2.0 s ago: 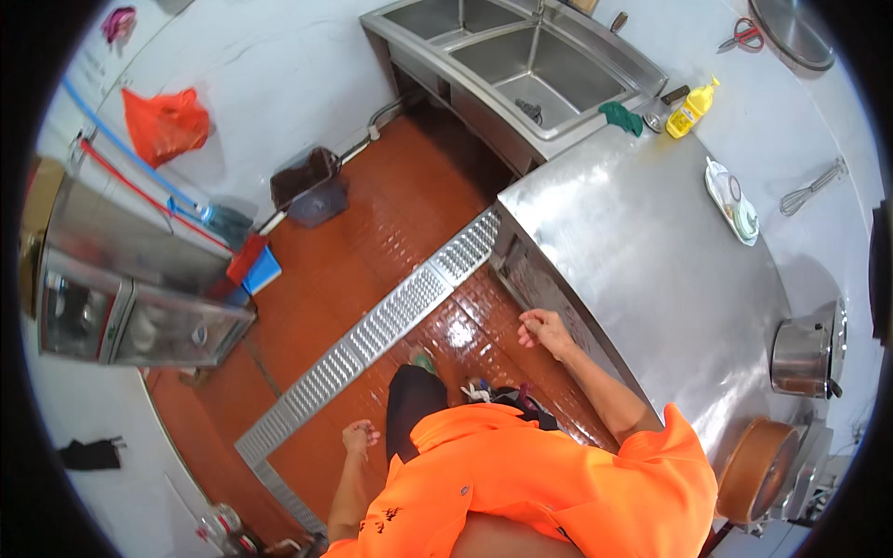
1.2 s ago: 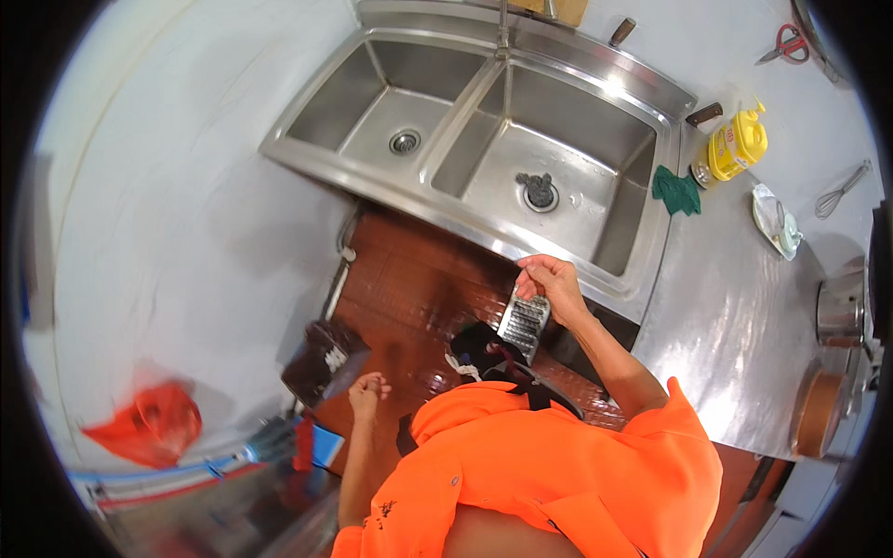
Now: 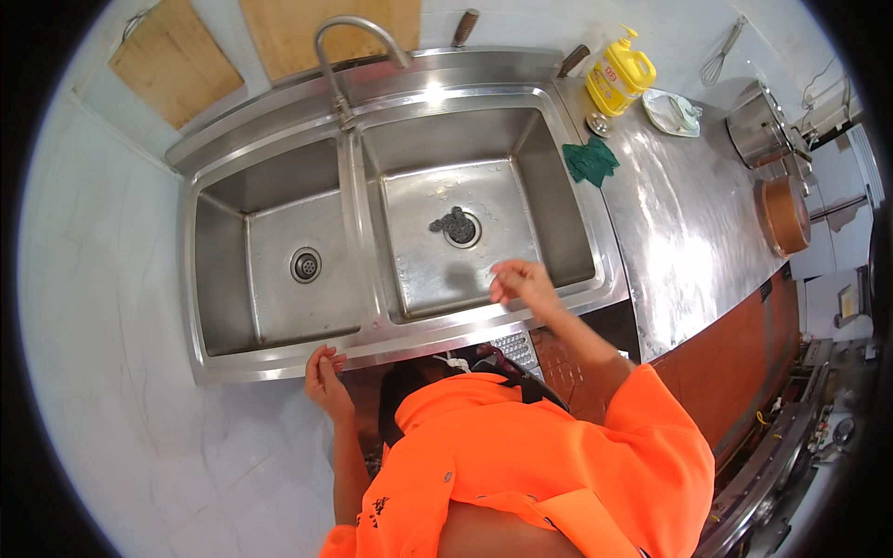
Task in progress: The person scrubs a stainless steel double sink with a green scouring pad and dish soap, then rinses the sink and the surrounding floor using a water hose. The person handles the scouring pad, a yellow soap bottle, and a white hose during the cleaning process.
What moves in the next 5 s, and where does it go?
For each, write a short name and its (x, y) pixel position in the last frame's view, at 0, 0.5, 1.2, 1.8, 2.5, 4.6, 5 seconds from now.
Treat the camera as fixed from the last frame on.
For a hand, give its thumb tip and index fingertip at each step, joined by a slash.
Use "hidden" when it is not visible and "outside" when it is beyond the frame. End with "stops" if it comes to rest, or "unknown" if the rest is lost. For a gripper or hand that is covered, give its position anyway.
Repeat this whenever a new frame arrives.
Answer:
green scouring pad: (596, 167) (578, 161) (555, 226) (488, 301) (562, 169) (590, 190) (590, 190)
green scouring pad: (578, 158) (561, 182) (525, 234) (454, 263) (395, 292) (525, 46) (539, 55)
left hand: (320, 358)/(324, 346) (363, 366)/(365, 356) (483, 247)/(482, 236) (444, 253)/(446, 242) (393, 299)/(389, 294) (513, 57)/(516, 51) (511, 58)/(521, 52)
right hand: (501, 273)/(494, 273) (581, 171)/(584, 150) (565, 218)/(539, 211) (509, 274)/(492, 276) (577, 153)/(564, 158) (611, 181)/(606, 178) (610, 181)/(606, 178)

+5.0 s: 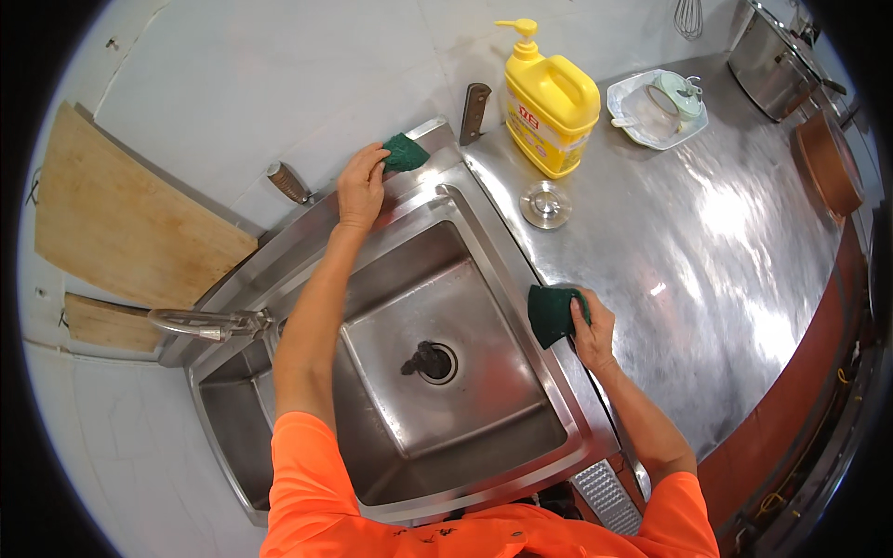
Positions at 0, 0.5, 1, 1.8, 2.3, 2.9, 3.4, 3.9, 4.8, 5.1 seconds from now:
green scouring pad: (553, 314) (559, 310) (562, 309) (477, 359) (419, 398) (450, 389) (424, 396) (432, 389) (492, 215) (496, 196)
green scouring pad: (402, 153) (396, 155) (384, 165) stops
steel wool scrubber: (426, 360) (426, 360) (434, 359) (417, 395) (419, 425) (447, 415) (424, 414) (438, 406) (534, 207) (541, 189)
yellow dish soap pump bottle: (550, 112) (550, 112) (550, 112) (550, 112) (550, 112) (550, 112) (550, 112) (528, 110) (605, 183) (605, 183)
round metal drain stopper: (546, 205) (546, 205) (546, 205) (546, 205) (546, 205) (546, 205) (533, 202) (488, 160) stops
left hand: (381, 168)/(387, 154) (381, 171)/(386, 155) (436, 370)/(421, 348) (407, 400)/(394, 387) (416, 422)/(386, 391) (427, 409)/(440, 387) (390, 413)/(421, 396) (417, 417)/(434, 393) (531, 223)/(527, 196) (539, 208)/(537, 183)
right hand: (576, 300)/(572, 291) (579, 298)/(576, 289) (580, 296)/(578, 288) (483, 342)/(475, 347) (422, 433)/(420, 404) (491, 317)/(502, 280) (526, 219)/(529, 200) (535, 107)/(537, 74) (614, 101)/(608, 112) (560, 94)/(560, 93)

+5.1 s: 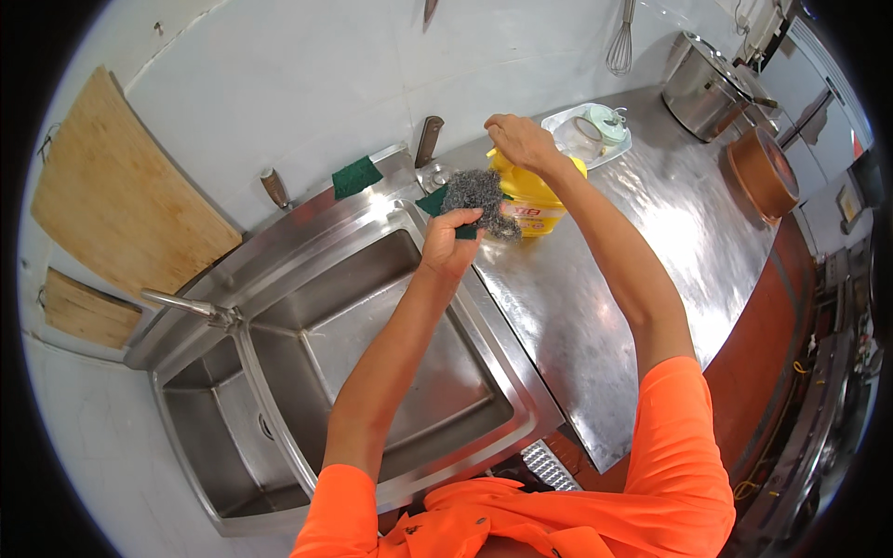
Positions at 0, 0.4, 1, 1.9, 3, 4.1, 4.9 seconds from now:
green scouring pad: (441, 204) (441, 202) (402, 239) (407, 276) (258, 409) (456, 358) (434, 256)
steel wool scrubber: (476, 197) (475, 197) (438, 235) (401, 289) (268, 382) hidden (427, 227)
left hand: (474, 212)/(473, 194) (474, 212)/(475, 190) (436, 257)/(442, 222) (333, 406)/(315, 385) (289, 452)/(274, 443) (302, 493)/(299, 482) (300, 493)/(295, 488)
right hand: (493, 126)/(494, 125) (490, 140)/(484, 140) (496, 151)/(492, 145) (417, 274)/(415, 271) (283, 422)/(270, 417) (479, 394)/(458, 384) (463, 291)/(458, 284)

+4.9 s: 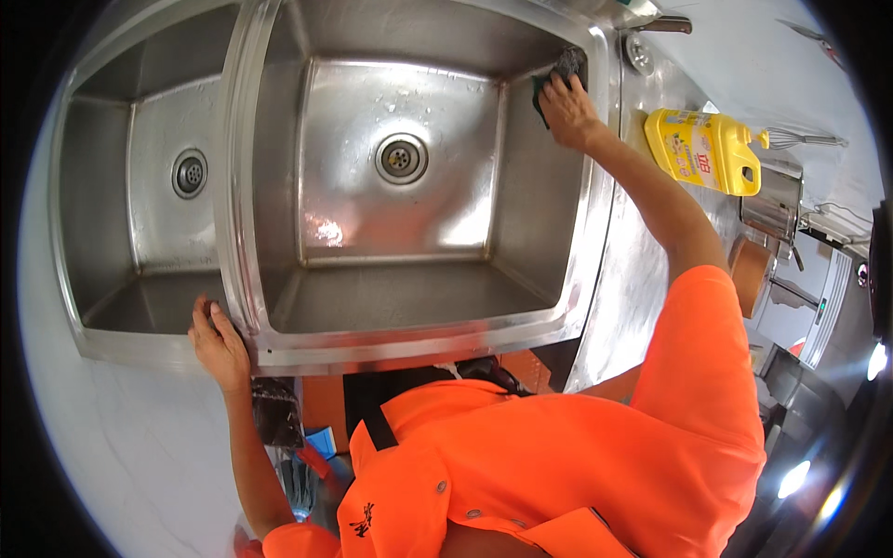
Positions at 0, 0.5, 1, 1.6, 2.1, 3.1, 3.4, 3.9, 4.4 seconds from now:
green scouring pad: (547, 92) (498, 190) (502, 233) (508, 107) (346, 108) (401, 46) (361, 59) (464, 47) (424, 16)
steel wool scrubber: (568, 66) hidden hidden (487, 115) (376, 100) hidden hidden hidden hidden
left hand: (212, 309)/(203, 296) (218, 314)/(206, 299) (219, 314)/(208, 299) (220, 319)/(210, 305) (219, 321)/(214, 308) (223, 317)/(223, 307) (220, 318)/(221, 307) (223, 319)/(226, 308) (228, 313)/(229, 302)
right hand: (549, 145)/(546, 134) (514, 205)/(515, 196) (511, 237)/(508, 230) (502, 121)/(500, 101) (360, 128)/(352, 102) (422, 41)/(411, 38) (379, 44)/(381, 44) (455, 40)/(452, 40) (440, 3)/(439, 2)

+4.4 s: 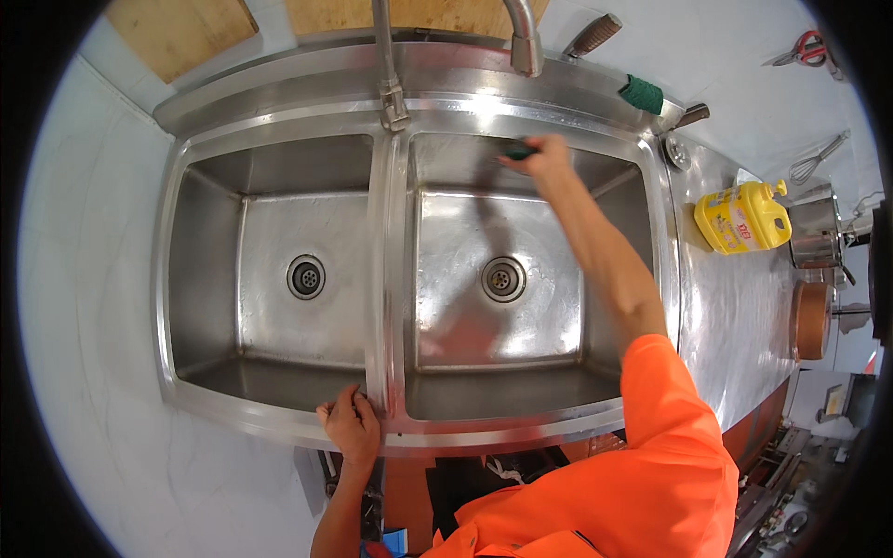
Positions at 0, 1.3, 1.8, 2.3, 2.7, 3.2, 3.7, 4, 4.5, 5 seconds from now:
green scouring pad: (519, 151) (410, 215) (419, 209) (409, 298) (555, 373) (566, 378) (479, 367) (458, 384) (617, 270) (634, 232)
steel wool scrubber: hidden hidden (405, 243) (412, 319) hidden hidden hidden hidden hidden (652, 210)
left hand: (357, 395)/(358, 386) (347, 397)/(354, 389) (348, 392)/(352, 386) (351, 382)/(355, 376) (354, 383)/(356, 375) (357, 383)/(357, 374) (353, 385)/(355, 377) (352, 384)/(353, 375) (346, 385)/(347, 377) (343, 384)/(342, 374)
right hand: (532, 139)/(529, 137) (407, 249)/(410, 226) (412, 239)/(406, 233) (414, 292)/(394, 306) (540, 382)/(538, 385) (566, 391)/(558, 385) (496, 380)/(491, 377) (477, 401)/(471, 400) (630, 305)/(624, 294) (651, 275)/(640, 265)

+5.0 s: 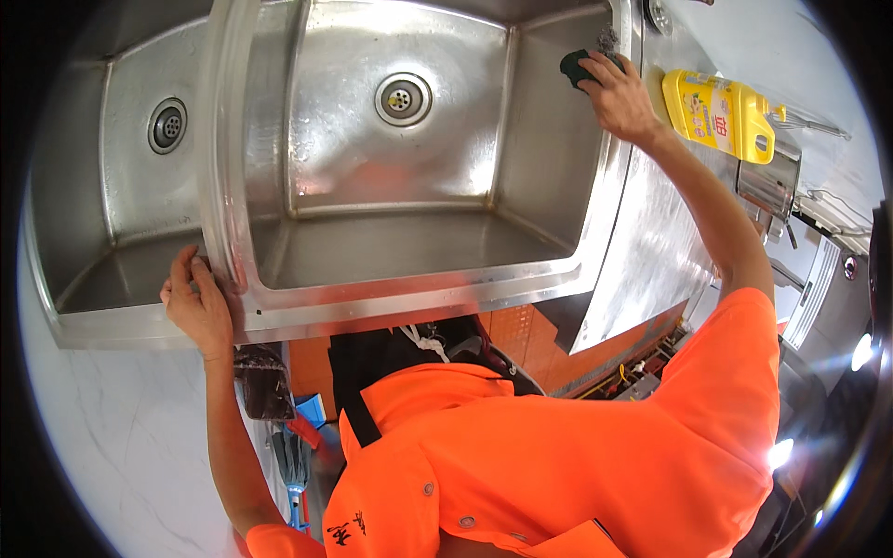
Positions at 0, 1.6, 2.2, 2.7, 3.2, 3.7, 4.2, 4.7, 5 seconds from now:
green scouring pad: (578, 67) (298, 49) (301, 157) (188, 132) (250, 241) (269, 187) (271, 18) (271, 107) (244, 239)
steel wool scrubber: (607, 49) (332, 57) (296, 62) (224, 77) (245, 182) (265, 136) outside (275, 61) (256, 94)
left hand: (192, 262)/(191, 248) (195, 266)/(198, 254) (196, 263)/(200, 251) (179, 286)/(172, 269) (73, 300)/(65, 290) (74, 302)/(69, 293) stops
right hand: (591, 120)/(579, 105) (294, 88)/(292, 67) (318, 176)/(302, 153) (237, 166)/(200, 161) (259, 235)/(260, 229) (282, 154)/(284, 145) (290, 47)/(292, 39) (287, 128)/(289, 126) (218, 235)/(229, 234)

